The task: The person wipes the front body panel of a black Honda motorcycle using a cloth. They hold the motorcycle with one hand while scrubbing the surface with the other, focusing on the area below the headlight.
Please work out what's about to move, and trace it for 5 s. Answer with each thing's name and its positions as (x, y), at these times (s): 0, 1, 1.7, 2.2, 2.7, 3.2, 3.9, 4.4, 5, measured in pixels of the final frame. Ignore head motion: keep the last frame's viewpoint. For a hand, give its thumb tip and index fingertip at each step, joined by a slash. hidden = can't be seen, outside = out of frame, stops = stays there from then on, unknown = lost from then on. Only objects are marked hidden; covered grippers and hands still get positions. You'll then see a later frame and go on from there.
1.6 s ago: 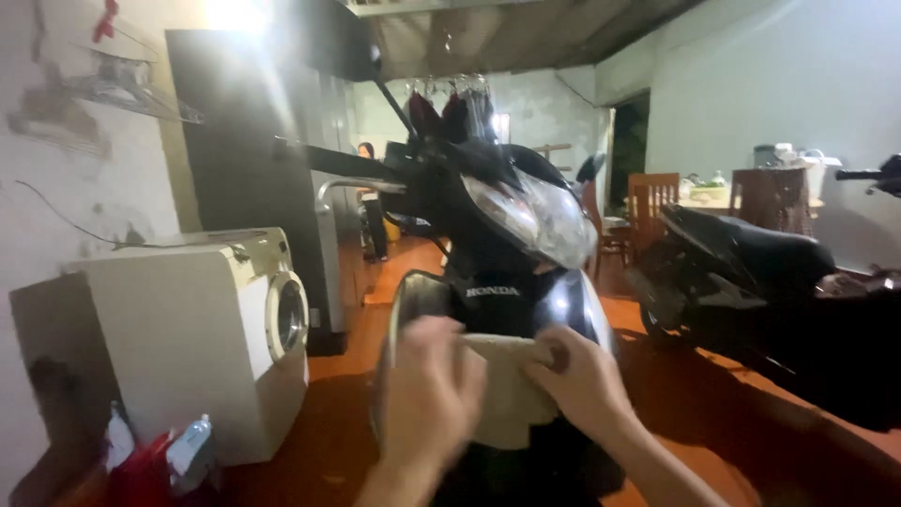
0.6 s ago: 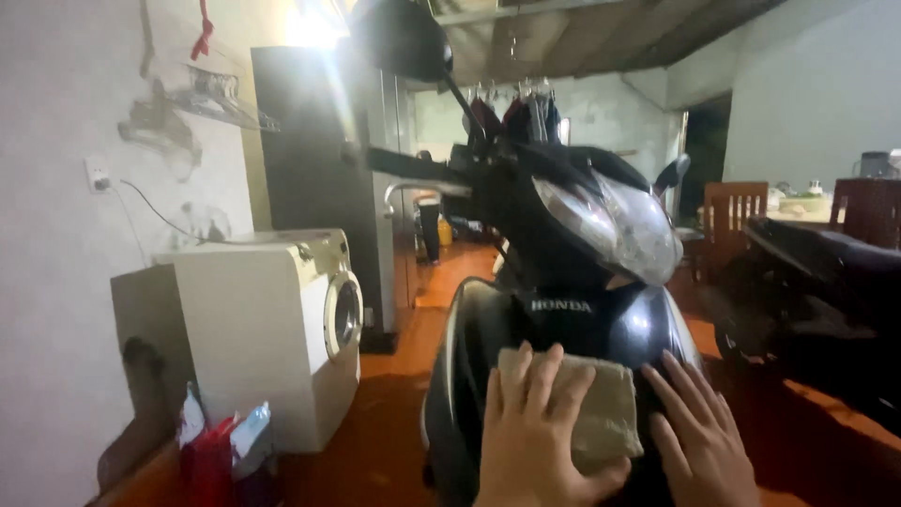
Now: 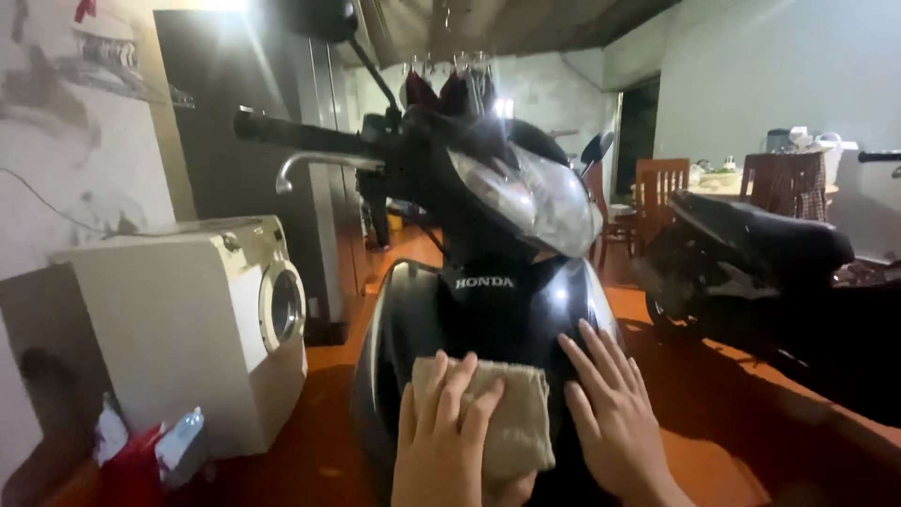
beige cleaning cloth: (493, 414) (491, 411) (471, 374) (486, 454) (493, 446) (489, 295) (493, 374) (483, 366) (483, 394)
left hand: (534, 476)/(502, 381) (519, 405)/(485, 379) (494, 381)/(492, 328) (507, 447)/(466, 401) (525, 434)/(476, 392) (522, 336)/(510, 291) (525, 418)/(520, 337) (510, 413)/(494, 327) (510, 422)/(493, 345)

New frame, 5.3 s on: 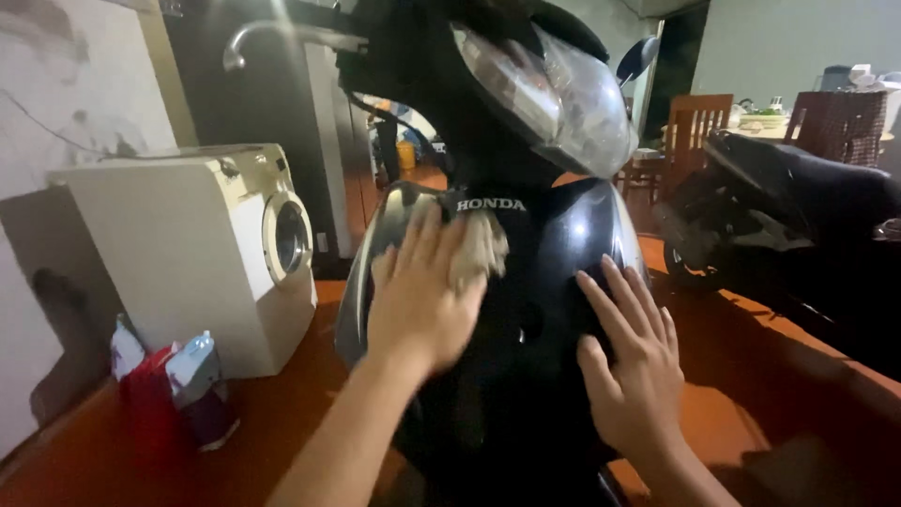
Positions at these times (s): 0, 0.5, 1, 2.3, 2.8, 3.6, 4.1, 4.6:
beige cleaning cloth: (462, 251) (447, 234) (463, 295) (499, 279) (527, 292) (570, 260) (485, 261) (454, 242)
left hand: (487, 278)/(469, 222) (475, 284)/(467, 220) (482, 336)/(474, 257) (517, 322)/(513, 248) (559, 324)/(562, 254) (590, 301)/(599, 243) (505, 293)/(495, 228) (470, 286)/(466, 215)
right hand: (588, 340)/(577, 275) (587, 342)/(582, 275) (587, 343)/(579, 277) (585, 335)/(576, 276) (601, 339)/(608, 277) (618, 345)/(635, 281) (602, 343)/(593, 279) (600, 346)/(592, 276)

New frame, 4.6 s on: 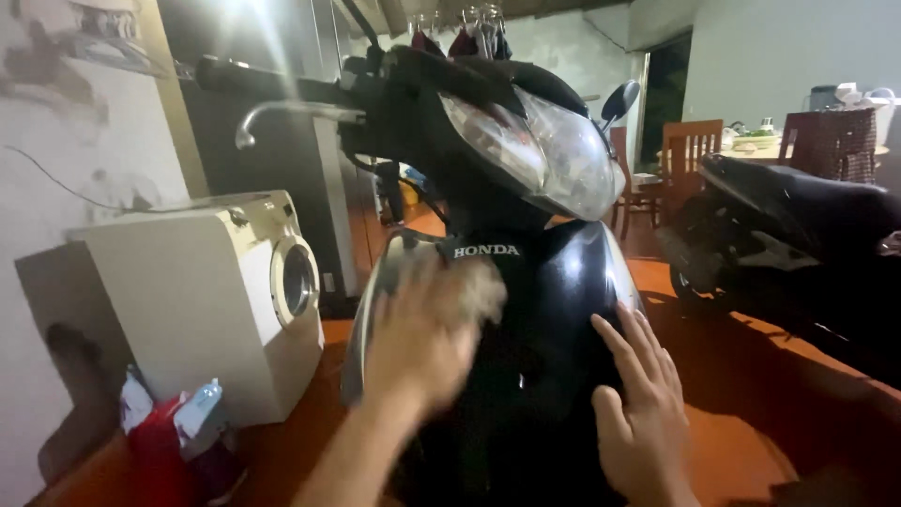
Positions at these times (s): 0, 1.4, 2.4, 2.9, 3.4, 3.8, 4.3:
beige cleaning cloth: (459, 293) (394, 337) (404, 265) (423, 352) (429, 358) (396, 254) hidden
left hand: (476, 335)/(469, 267) (411, 342)/(372, 293) (415, 278)/(413, 244) (432, 364)/(412, 309) (448, 382)/(432, 309) (403, 262)/(399, 246) unknown

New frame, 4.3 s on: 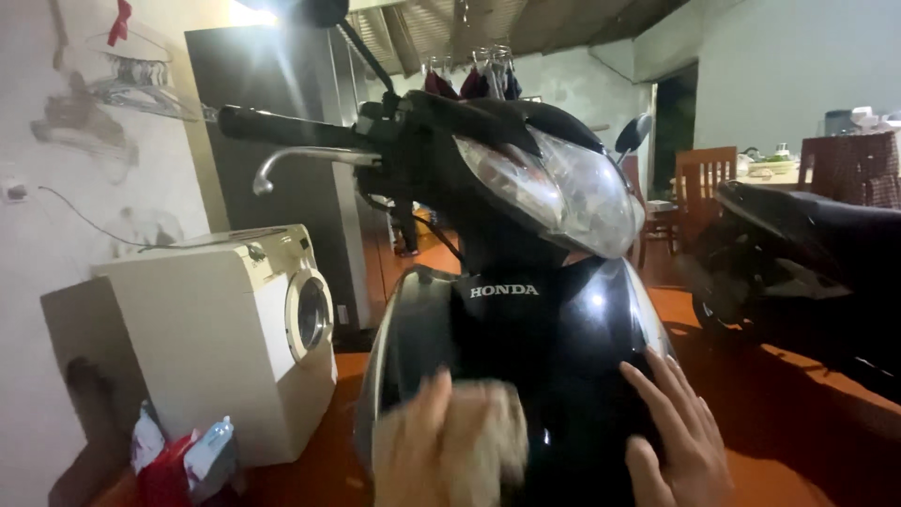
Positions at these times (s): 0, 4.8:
right hand: (631, 440)/(619, 360) outside

